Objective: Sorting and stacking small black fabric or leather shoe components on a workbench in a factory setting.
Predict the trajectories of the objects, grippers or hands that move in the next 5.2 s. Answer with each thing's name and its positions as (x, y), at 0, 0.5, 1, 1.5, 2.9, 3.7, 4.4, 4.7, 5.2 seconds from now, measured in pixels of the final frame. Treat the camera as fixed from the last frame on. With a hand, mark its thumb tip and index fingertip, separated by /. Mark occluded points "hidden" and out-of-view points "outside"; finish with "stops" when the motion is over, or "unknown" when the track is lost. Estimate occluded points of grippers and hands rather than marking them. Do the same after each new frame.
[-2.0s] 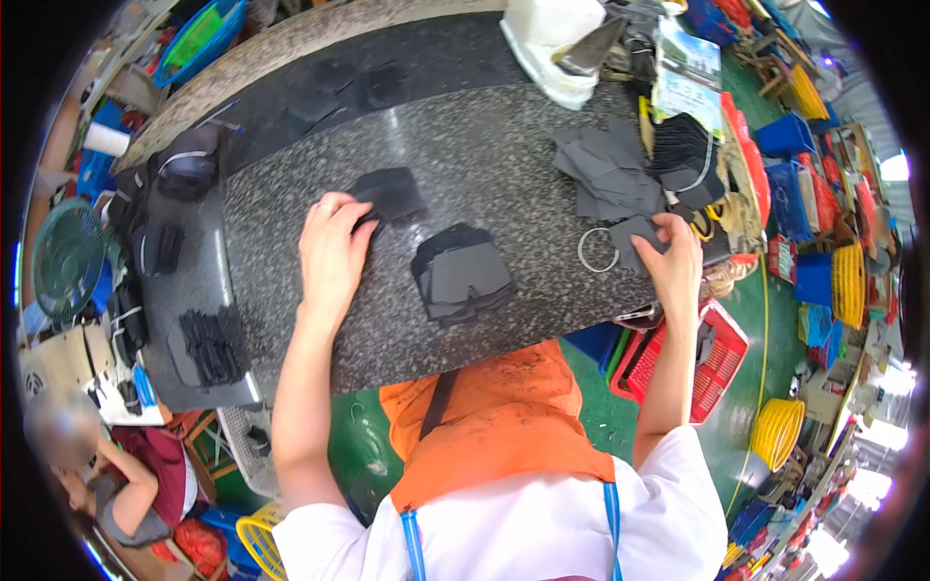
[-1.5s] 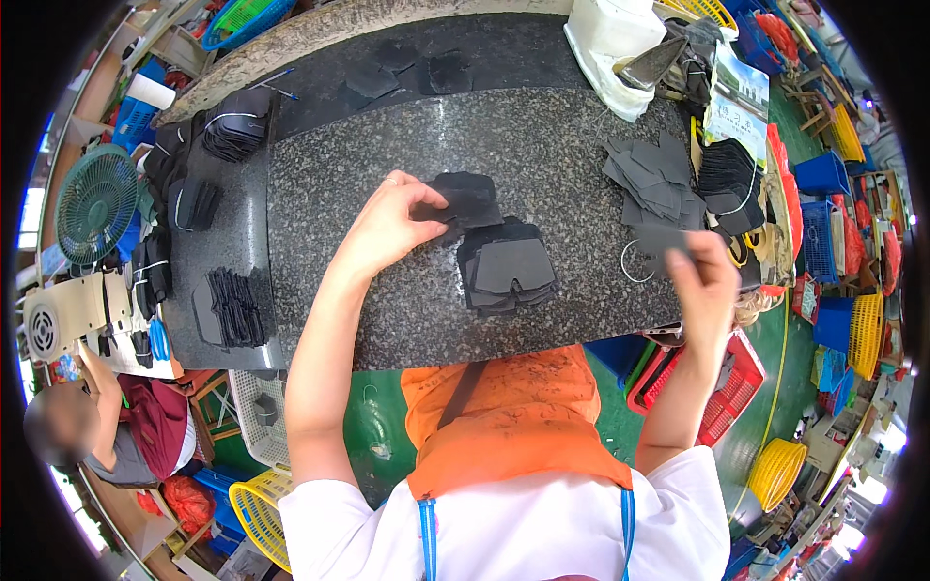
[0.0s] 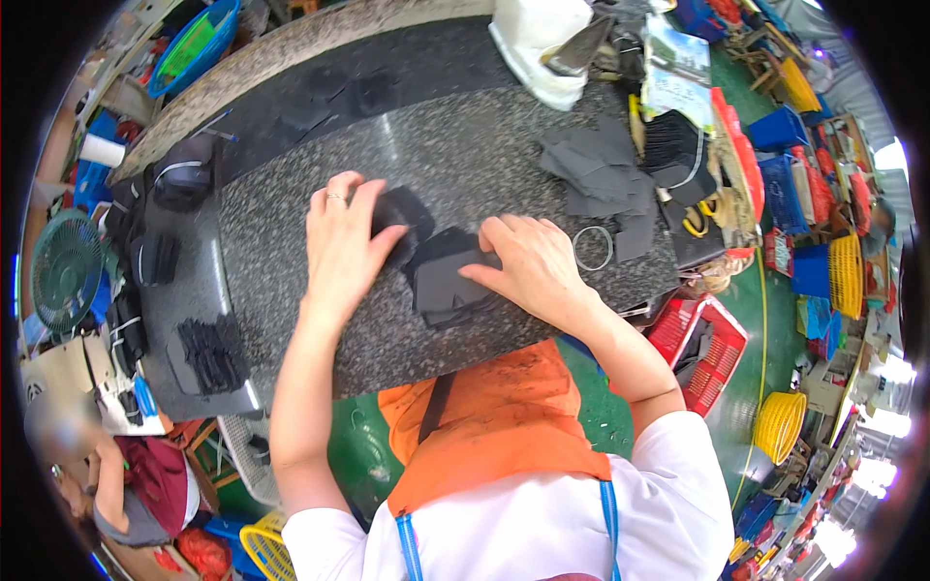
black shoe piece: (401, 221) (449, 265) (459, 279) (459, 279) hidden hidden hidden hidden hidden
black shoe piece: (373, 93) (373, 93) (371, 95) (402, 190) stops
black shoe piece: (325, 87) (325, 87) (325, 87) (333, 85) (366, 273) (374, 275) hidden hidden hidden
bluish-black shoe piece: (304, 115) (304, 115) (304, 115) (315, 107) (282, 239) stops
grey notched shoe piece: hidden hidden hidden (594, 154) (470, 293) (452, 288) hidden hidden hidden
grey notched shoe piece: hidden hidden hidden hidden (547, 238) (547, 238) (454, 271) (456, 277) (459, 281)
left hand: (391, 242)/(379, 205) (442, 275)/(397, 227) (361, 111)/(344, 101) (340, 100)/(318, 83) (443, 301)/(434, 256) (366, 307)/(354, 281) (439, 284)/(428, 248) (435, 289)/(428, 263) (384, 219)/(376, 195)
right hand: (475, 262)/(494, 246) (582, 147)/(605, 137) (582, 159)/(594, 134) (603, 144)/(596, 125) (481, 296)/(479, 271) (479, 272)/(506, 266) (480, 278)/(474, 252) (476, 268)/(471, 237) (575, 158)/(588, 141)

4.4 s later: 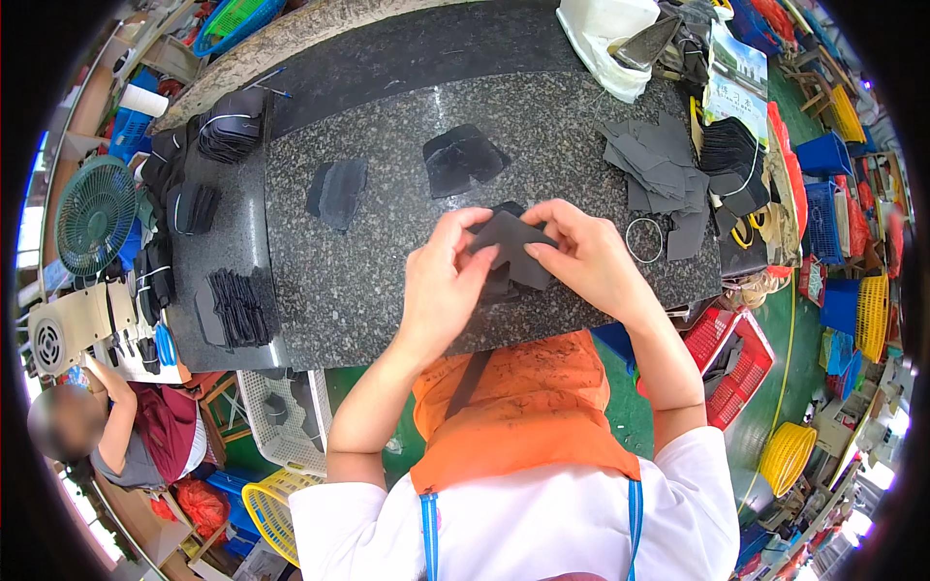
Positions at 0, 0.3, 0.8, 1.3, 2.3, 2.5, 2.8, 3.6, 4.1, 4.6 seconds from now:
black shoe piece: (464, 160) (464, 160) (465, 154) (519, 249) (519, 249) hidden hidden hidden hidden hidden
bluish-black shoe piece: (336, 193) (336, 193) (336, 193) (343, 180) (404, 154) (404, 154) (404, 154) (516, 215) (489, 202) hidden
grey notched shoe piece: hidden hidden hidden hidden (625, 221) (543, 261) (516, 251) hidden hidden hidden
grey notched shoe piece: hidden hidden hidden hidden (605, 181) (605, 181) (605, 181) (604, 186) (624, 227) (534, 258)
left hand: (494, 258)/(487, 219) (488, 262)/(484, 235) (443, 185)/(439, 160) (397, 214)/(366, 186) (493, 278)/(482, 223) (514, 271)/(506, 223) (489, 257)/(483, 230) (480, 254)/(479, 218) (475, 204)/(476, 179) (513, 264)/(488, 209)
right hand: (537, 256)/(533, 229) (533, 246)/(531, 214) (639, 151)/(653, 137) (659, 150)/(669, 139) (629, 211)/(628, 195) (554, 261)/(549, 235) (539, 245)/(534, 209) (647, 194)/(651, 172) (636, 218)/(631, 203) (550, 239)/(552, 216)

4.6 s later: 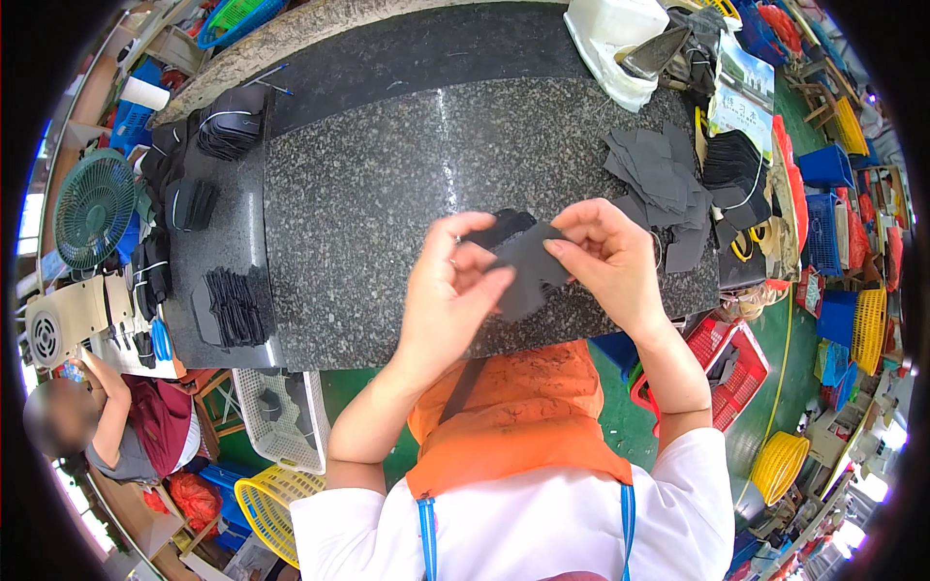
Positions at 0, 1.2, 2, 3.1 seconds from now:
stack of black and grey shoe pieces: (506, 247) (497, 269) (150, 359) hidden
grey notched shoe piece: (529, 267) (613, 225) hidden hidden
fanned stack of black shoe pieces: (234, 306) (234, 306) (234, 306) (290, 307)
left hand: (508, 274)/(484, 218) (469, 301)/(474, 248) (156, 352)/(134, 338) (329, 331)/(248, 297)
right hand: (546, 249)/(548, 226) (647, 284)/(652, 280) (562, 225)/(540, 162) (276, 303)/(249, 266)

